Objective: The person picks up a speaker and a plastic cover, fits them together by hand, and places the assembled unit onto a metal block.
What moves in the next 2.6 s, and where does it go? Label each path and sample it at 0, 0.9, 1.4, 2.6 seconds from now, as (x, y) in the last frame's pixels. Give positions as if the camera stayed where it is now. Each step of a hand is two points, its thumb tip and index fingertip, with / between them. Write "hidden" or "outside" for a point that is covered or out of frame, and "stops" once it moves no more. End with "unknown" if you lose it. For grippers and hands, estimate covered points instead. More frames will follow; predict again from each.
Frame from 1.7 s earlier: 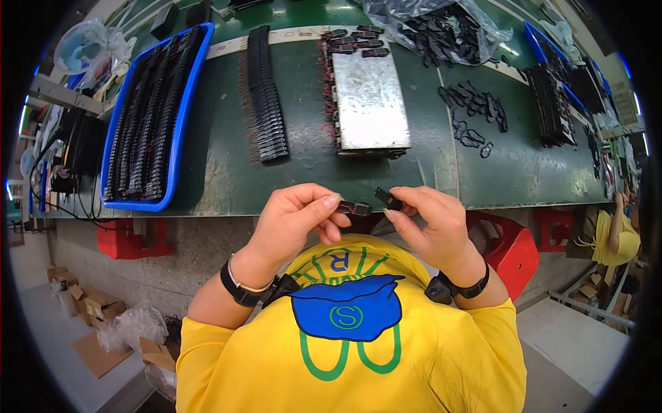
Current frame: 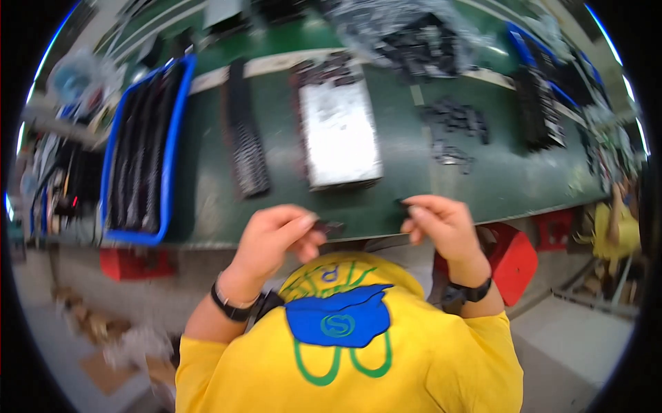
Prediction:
small black speaker unit: (329, 226) (310, 225) (313, 232) (315, 232)
black plastic cover: (468, 165) (468, 165) (468, 165) (466, 180)
left hand: (303, 218)/(313, 224) (288, 217)/(296, 221) (291, 222)/(300, 226) (291, 221)/(301, 224)
right hand: (416, 208)/(403, 202) (498, 58)/(493, 57) (481, 174)/(479, 163) (475, 180)/(477, 169)

